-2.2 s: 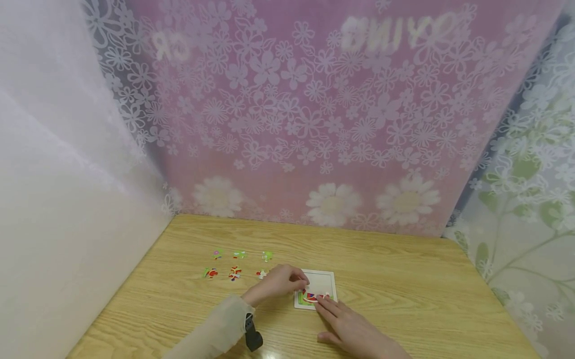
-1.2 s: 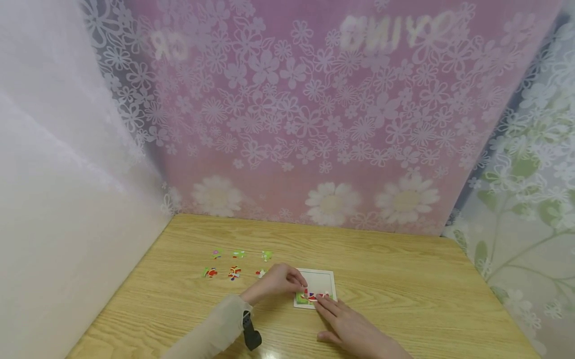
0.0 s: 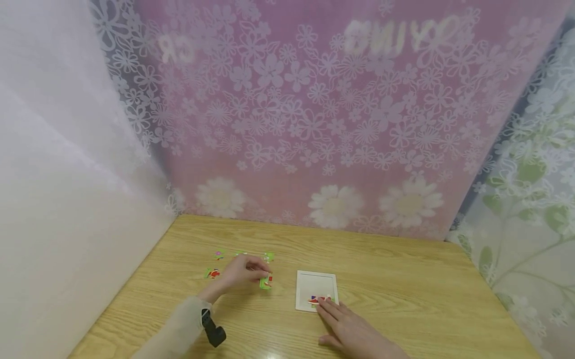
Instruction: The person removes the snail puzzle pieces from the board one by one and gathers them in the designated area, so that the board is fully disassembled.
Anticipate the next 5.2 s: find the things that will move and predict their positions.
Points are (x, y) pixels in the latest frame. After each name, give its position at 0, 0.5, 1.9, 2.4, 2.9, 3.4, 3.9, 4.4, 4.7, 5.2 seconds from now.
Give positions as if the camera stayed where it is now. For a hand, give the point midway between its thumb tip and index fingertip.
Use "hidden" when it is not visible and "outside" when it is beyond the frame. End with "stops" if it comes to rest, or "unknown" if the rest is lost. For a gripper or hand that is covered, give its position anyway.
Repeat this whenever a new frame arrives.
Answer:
green and red corner puzzle piece: (266, 282) (237, 279) (205, 293) stops
left hand: (275, 273) (245, 269) (214, 287) (217, 271) (244, 261) (277, 265) (300, 265) (319, 278) (322, 286) (322, 290)
right hand: (323, 321) (322, 321) (323, 321) (323, 321) (324, 318) (334, 316) stops

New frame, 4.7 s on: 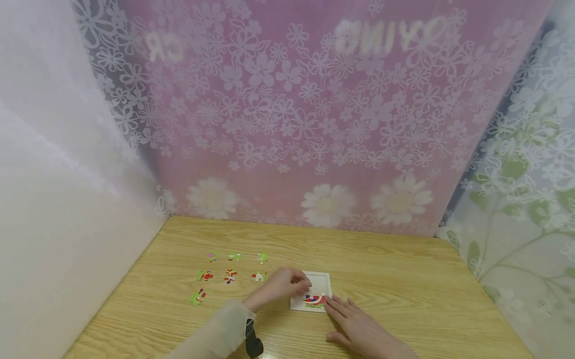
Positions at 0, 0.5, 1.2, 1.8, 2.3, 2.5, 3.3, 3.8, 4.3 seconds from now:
red and purple striped puzzle piece: (312, 300) (312, 300) (312, 299) (313, 299) (310, 287) (307, 286) (276, 282) (248, 275) (231, 278)
left hand: (316, 285) (317, 289) (319, 286) (316, 297) (313, 284) (311, 282) (281, 276) (253, 271) (236, 274)

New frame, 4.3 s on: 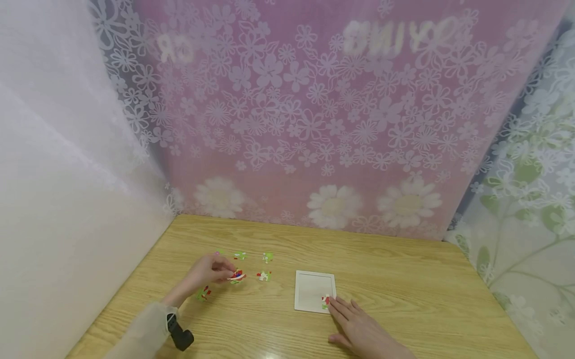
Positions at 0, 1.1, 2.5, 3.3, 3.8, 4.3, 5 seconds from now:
red and purple striped puzzle piece: (236, 276) (231, 294) hidden (230, 294) stops
left hand: (241, 272) (236, 290) (294, 260) (327, 277) (335, 289) (337, 287) (336, 295)

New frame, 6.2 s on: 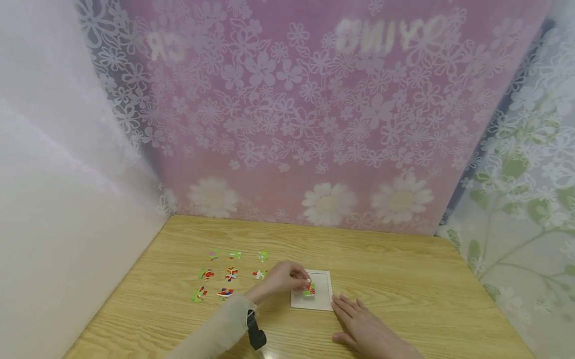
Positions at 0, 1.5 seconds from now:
red, white and green puzzle piece: (309, 289) (258, 286)
left hand: (315, 282) (266, 278)

